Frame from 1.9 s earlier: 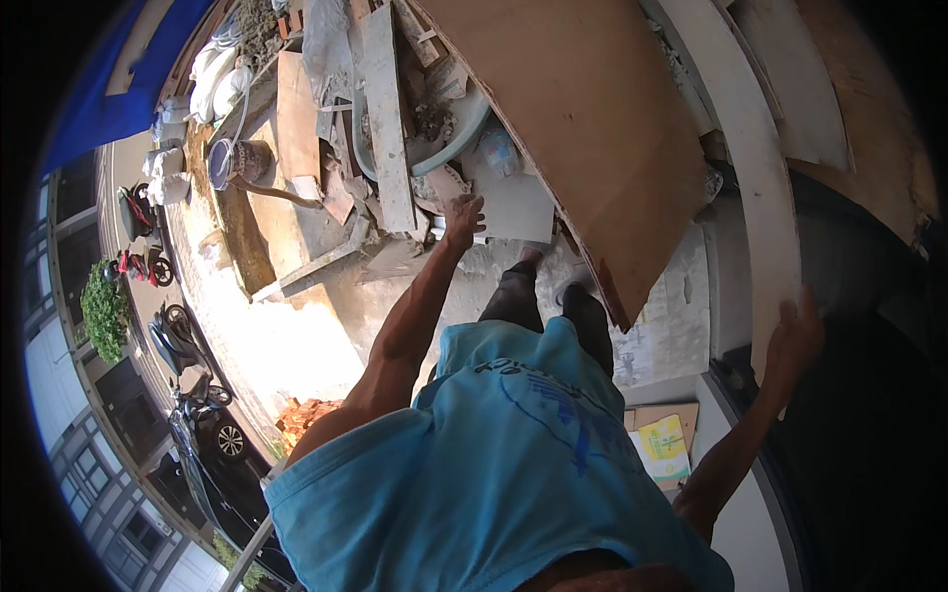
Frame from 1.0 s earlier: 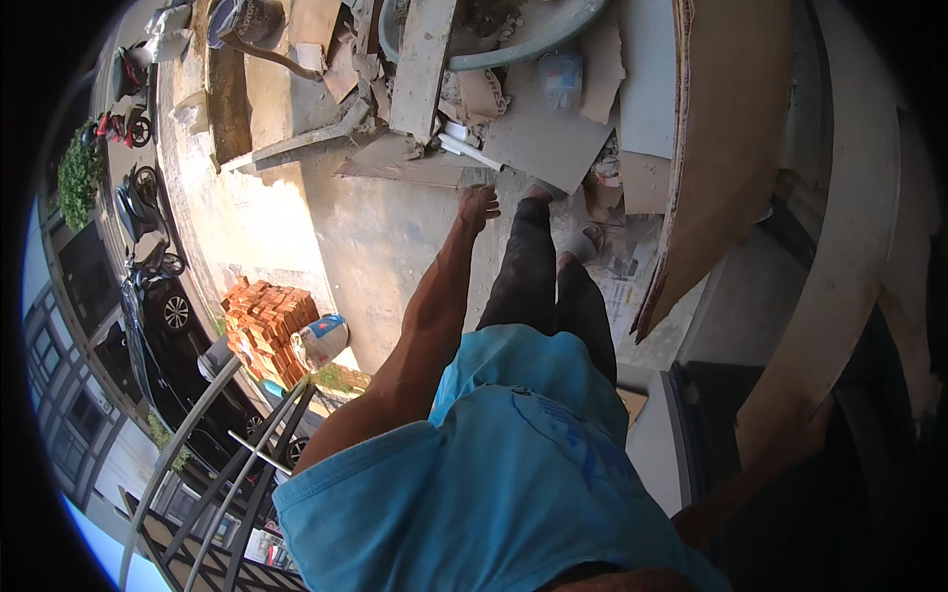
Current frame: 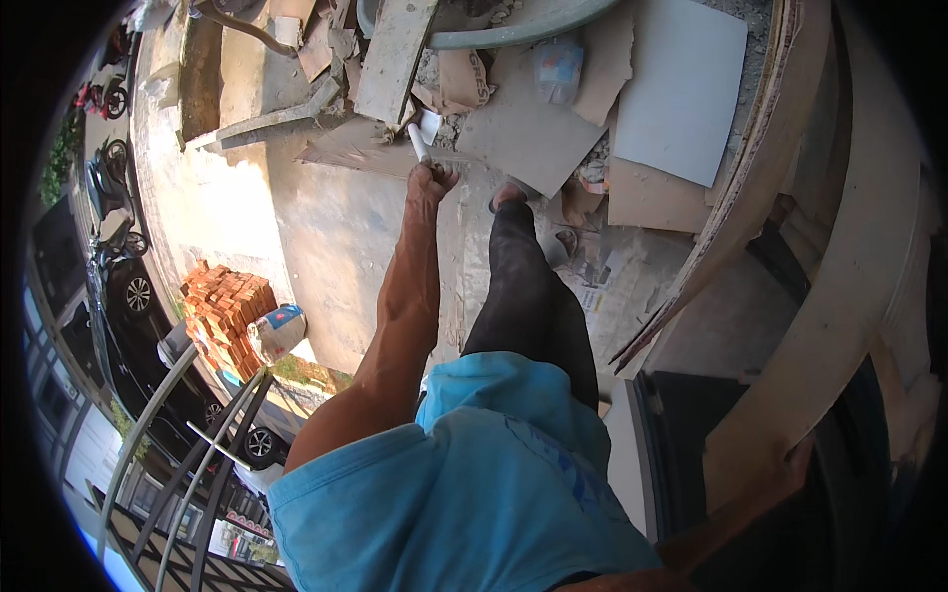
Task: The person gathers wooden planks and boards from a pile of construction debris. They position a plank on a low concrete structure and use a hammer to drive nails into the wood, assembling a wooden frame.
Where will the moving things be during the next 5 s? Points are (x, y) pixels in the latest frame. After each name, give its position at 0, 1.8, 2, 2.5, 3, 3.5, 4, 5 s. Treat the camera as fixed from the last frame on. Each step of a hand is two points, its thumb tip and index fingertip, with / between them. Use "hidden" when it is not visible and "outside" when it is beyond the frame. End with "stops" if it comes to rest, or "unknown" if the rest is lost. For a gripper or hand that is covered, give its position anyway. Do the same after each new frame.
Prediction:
hammer with white handle: (422, 151) (745, 563) (727, 560) (742, 555) (782, 518) (812, 493) (824, 471) (838, 443)
long narrow wooden plank: (867, 252) (850, 361) (838, 372) (835, 355) (832, 341) (833, 335) (832, 337) (831, 325)
left hand: (427, 157)/(434, 161) (761, 447)/(732, 409) (798, 442)/(772, 373) (765, 403)/(769, 393) (756, 406)/(762, 377) (757, 405)/(759, 377) (765, 417)/(761, 370) (759, 400)/(760, 370)
right hand: (791, 433)/(799, 424) (706, 543)/(735, 529) (660, 506)/(682, 491) (675, 499)/(693, 480) (732, 464)/(728, 447) (753, 426)/(745, 407) (765, 399)/(757, 385) (778, 394)/(778, 380)

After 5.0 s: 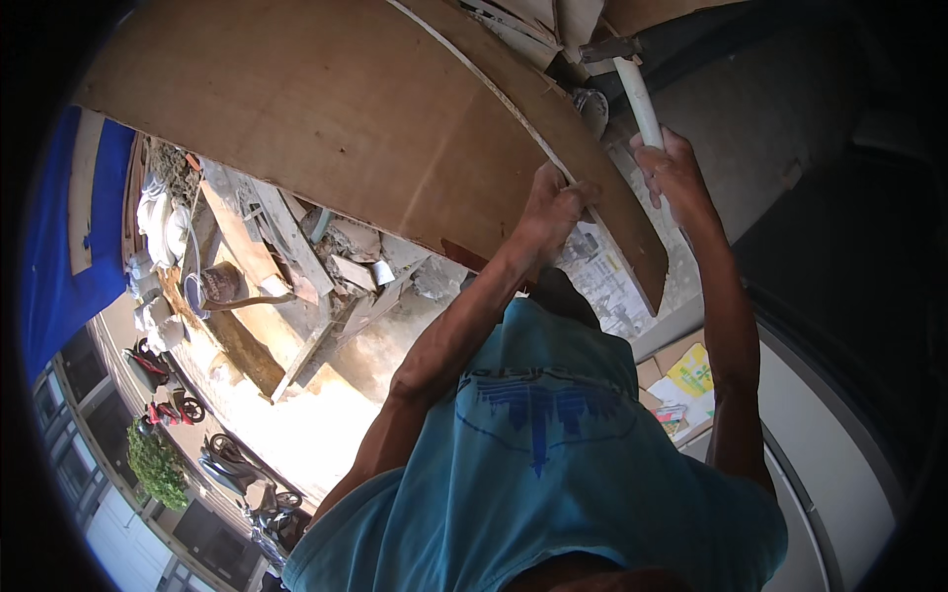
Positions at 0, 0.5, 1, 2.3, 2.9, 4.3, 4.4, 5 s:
hammer with white handle: (637, 98) (607, 117) (628, 104) (739, 184) (698, 266) (727, 250) (721, 252) (707, 257)
long narrow wooden plank: (521, 93) (519, 90) (516, 82) (558, 100) (543, 85) (542, 78) (547, 78) (478, 30)
small metal nail: hidden hidden hidden hidden hidden (549, 102) (509, 103) (229, 180)
left hand: (595, 184)/(590, 169) (599, 182)/(591, 167) (598, 183)/(597, 169) (611, 178)/(610, 163) (624, 173)/(617, 154) (548, 109)/(541, 110) (505, 80)/(497, 85) (228, 189)/(239, 194)
right hand: (639, 155)/(633, 149) (632, 171)/(628, 162) (644, 158)/(639, 153) (713, 243)/(705, 227) (670, 289)/(688, 269) (693, 257)/(707, 253) (693, 255)/(708, 252) (684, 265)/(705, 252)

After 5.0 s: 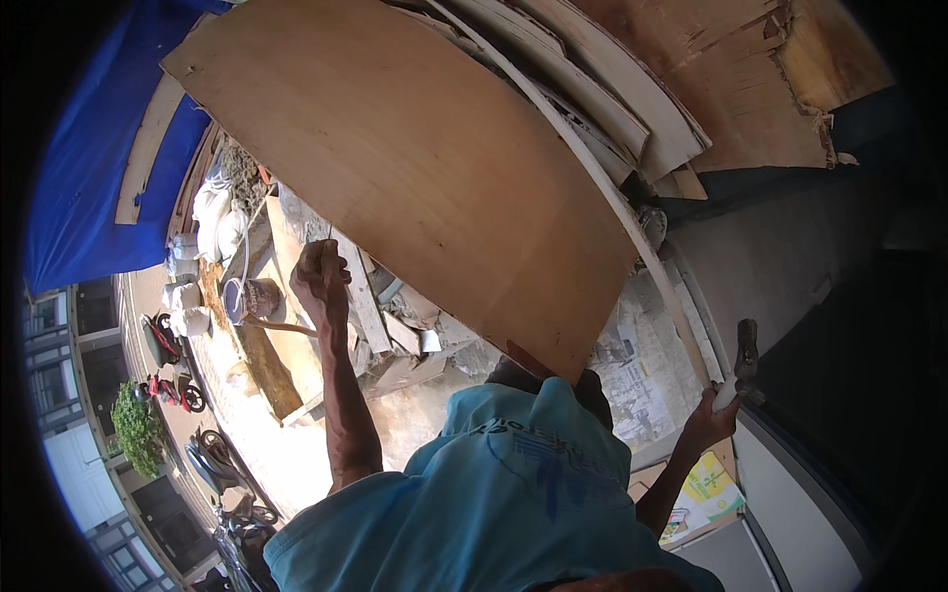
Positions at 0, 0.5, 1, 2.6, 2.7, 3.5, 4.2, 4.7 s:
hammer with white handle: (733, 383) (739, 380) (742, 393) (724, 436) (726, 439) (699, 429) (695, 423) (712, 437)
long narrow wooden plank: (581, 151) (551, 113) (546, 103) (553, 139) (560, 145) (539, 116) (522, 106) (536, 199)
small metal nail: (330, 231) (283, 256) hidden hidden hidden hidden hidden hidden
left hand: (329, 240)/(336, 247) (297, 269)/(286, 265) (480, 140)/(479, 133) (459, 60)/(463, 62) (464, 63)/(467, 66) (501, 64)/(496, 71) (486, 71)/(476, 58) (512, 223)/(495, 195)
right hand: (713, 390)/(733, 379) (718, 386)/(741, 379) (726, 396)/(748, 396) (712, 435)/(717, 443) (713, 436)/(717, 445) (690, 434)/(696, 441) (681, 441)/(693, 437) (692, 460)/(704, 456)

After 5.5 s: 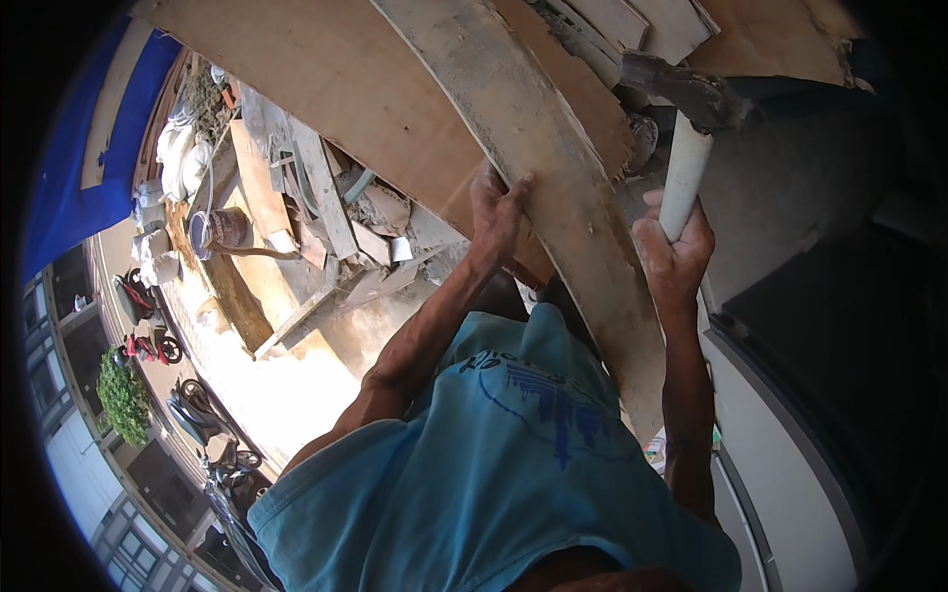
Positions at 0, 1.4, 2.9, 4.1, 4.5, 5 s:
hammer with white handle: (687, 160) (624, 169) (564, 35) (624, 271) (591, 281) (649, 266)
long narrow wooden plank: (545, 155) (524, 112) (530, 108) (572, 143) (586, 142) (604, 122)
left hand: (531, 174)/(524, 151) (540, 183)/(534, 154) (546, 196)/(540, 162) (568, 185)/(571, 160) (590, 184)/(590, 153) (635, 174)/(624, 149)
right hand: (634, 223)/(645, 200) (611, 224)/(619, 208) (584, 95)/(594, 77) (614, 293)/(632, 276) (602, 307)/(620, 267) (663, 286)/(669, 271)

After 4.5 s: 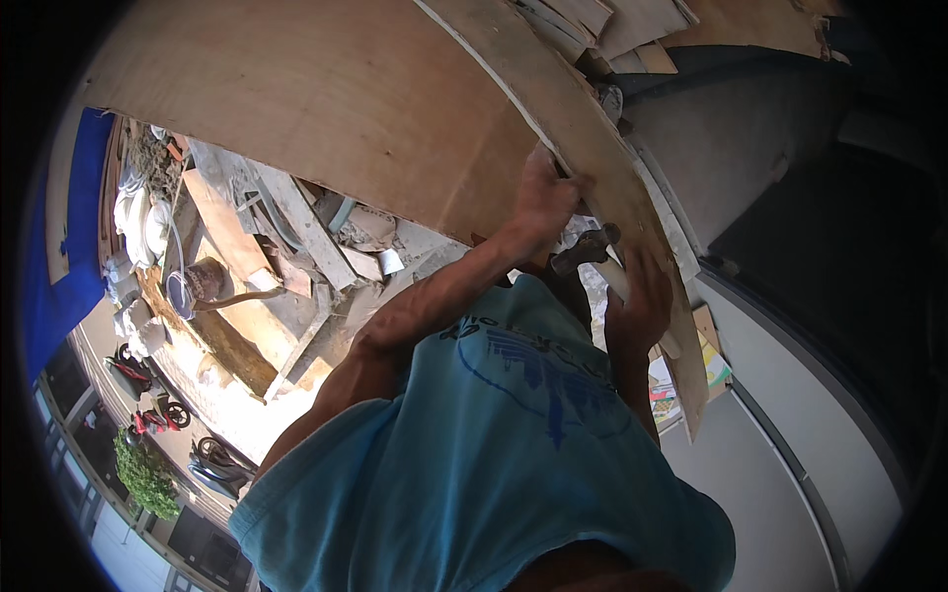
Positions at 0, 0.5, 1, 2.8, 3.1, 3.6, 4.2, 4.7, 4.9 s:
hammer with white handle: (604, 265) (654, 238) (671, 233) (661, 236) (658, 238) (658, 237) (649, 234) (631, 226) (626, 226)
long narrow wooden plank: (578, 133) (589, 108) (580, 87) (562, 81) (559, 81) (563, 86) (564, 93) (549, 91) (546, 92)
small metal nail: hidden hidden (492, 11) (486, 11) (487, 18) (542, 88) (570, 120) hidden hidden
small metal nail: hidden hidden (584, 119) (584, 119) (584, 119) (584, 119) (579, 123) (566, 130) (564, 128)
left hand: (592, 176)/(584, 144) (632, 158)/(615, 134) (489, 73)/(473, 63) (483, 21)/(472, 22) (479, 20)/(471, 24) (538, 95)/(533, 113) (574, 128)/(572, 146) (560, 134)/(556, 155) (558, 127)/(556, 147)
right hand: (618, 286)/(631, 248) (669, 255)/(673, 241) (678, 252)/(687, 238) (664, 257)/(678, 241) (661, 257)/(675, 240) (660, 257)/(674, 238) (655, 256)/(668, 237) (637, 250)/(649, 235) (633, 249)/(645, 234)

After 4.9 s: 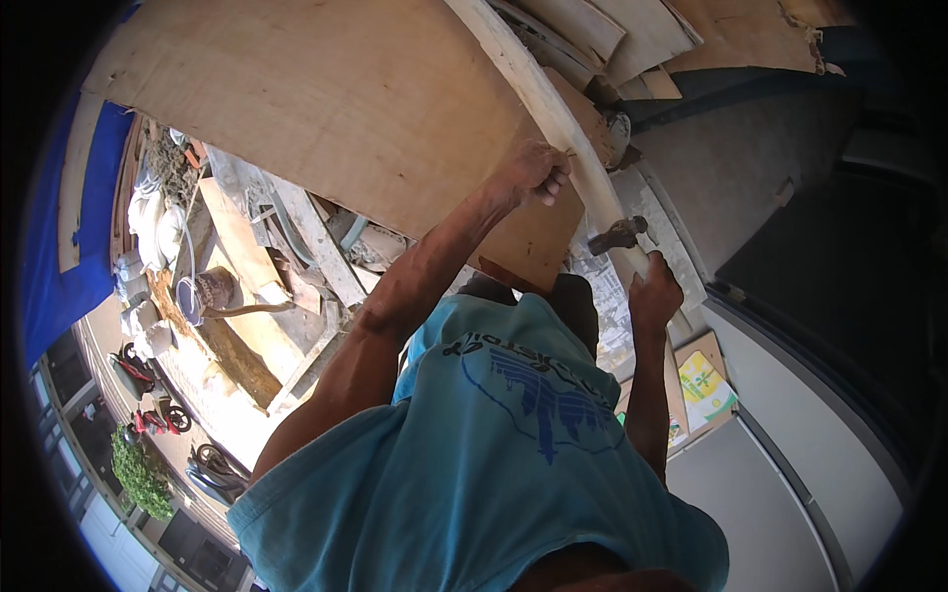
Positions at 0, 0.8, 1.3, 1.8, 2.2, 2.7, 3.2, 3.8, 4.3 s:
hammer with white handle: (631, 252) (643, 237) (651, 245) (637, 248) (631, 255) (630, 257) (643, 249) (648, 245) (666, 243)
long narrow wooden plank: (555, 118) (563, 121) (569, 120) (567, 122) (560, 122) (562, 126) (569, 125) (575, 129) (578, 109)
small metal nail: (570, 154) (576, 150) (583, 147) (579, 148) (575, 155) (576, 153) (577, 147) (582, 150) (499, 208)
left hand: (566, 153)/(564, 172) (570, 157)/(570, 176) (579, 157)/(582, 174) (579, 157)/(581, 173) (572, 158)/(570, 176) (575, 164)/(579, 182) (574, 158)/(567, 171) (580, 161)/(570, 176) (501, 222)/(502, 237)
right hand: (638, 274)/(650, 259) (642, 275)/(656, 256) (653, 270)/(666, 253) (641, 265)/(655, 252) (634, 266)/(649, 260) (630, 269)/(645, 263) (643, 266)/(657, 251) (652, 264)/(666, 249) (666, 259)/(677, 243)

